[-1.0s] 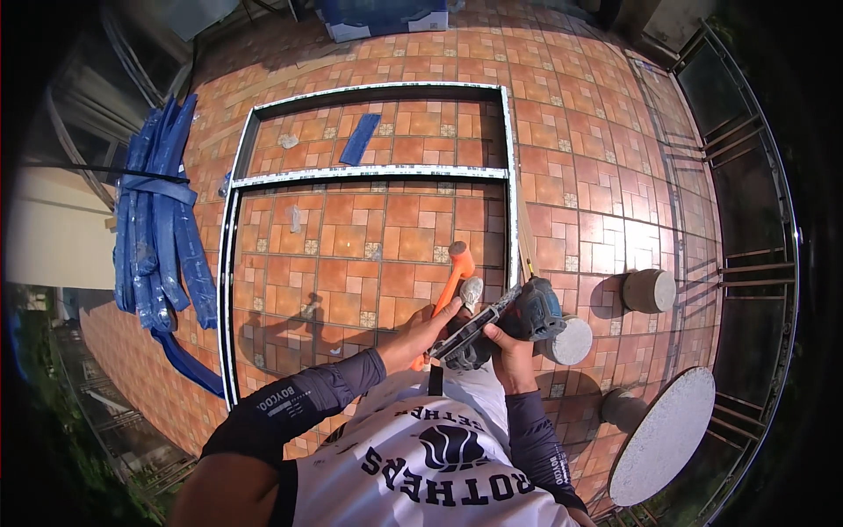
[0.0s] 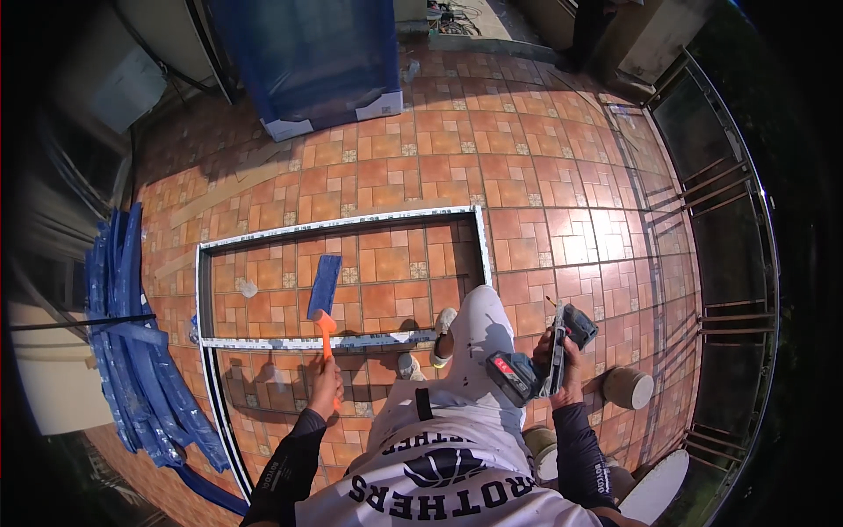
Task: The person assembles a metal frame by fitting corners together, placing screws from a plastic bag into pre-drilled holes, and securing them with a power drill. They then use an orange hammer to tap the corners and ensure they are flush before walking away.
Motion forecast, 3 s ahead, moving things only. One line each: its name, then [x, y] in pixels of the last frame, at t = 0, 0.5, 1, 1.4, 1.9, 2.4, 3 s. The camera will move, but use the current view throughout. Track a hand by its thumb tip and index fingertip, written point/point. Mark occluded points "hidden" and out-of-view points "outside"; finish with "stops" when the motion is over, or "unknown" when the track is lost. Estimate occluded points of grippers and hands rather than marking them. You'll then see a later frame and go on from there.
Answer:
orange hammer: [327, 350] [337, 252] [318, 223] [404, 62] [441, 6] [422, 20] [383, 73]
cordless power drill: [541, 356] [511, 207] [515, 119] [499, 47] [465, 13] [439, 16] [411, 56]
long metal hinge bar: [556, 352] [506, 207] [511, 118] [500, 46] [456, 10] [428, 20] [390, 73]
left hand: [324, 360]/[332, 374] [339, 270]/[333, 285] [326, 229]/[330, 237] [404, 66]/[403, 73] [459, 5]/[448, 14] [437, 17]/[432, 23] [396, 70]/[392, 75]
right hand: [562, 337]/[548, 329] [511, 197]/[505, 199] [517, 110]/[512, 112] [505, 42]/[500, 44] [457, 12]/[457, 14] [431, 15]/[434, 19] [411, 58]/[411, 56]

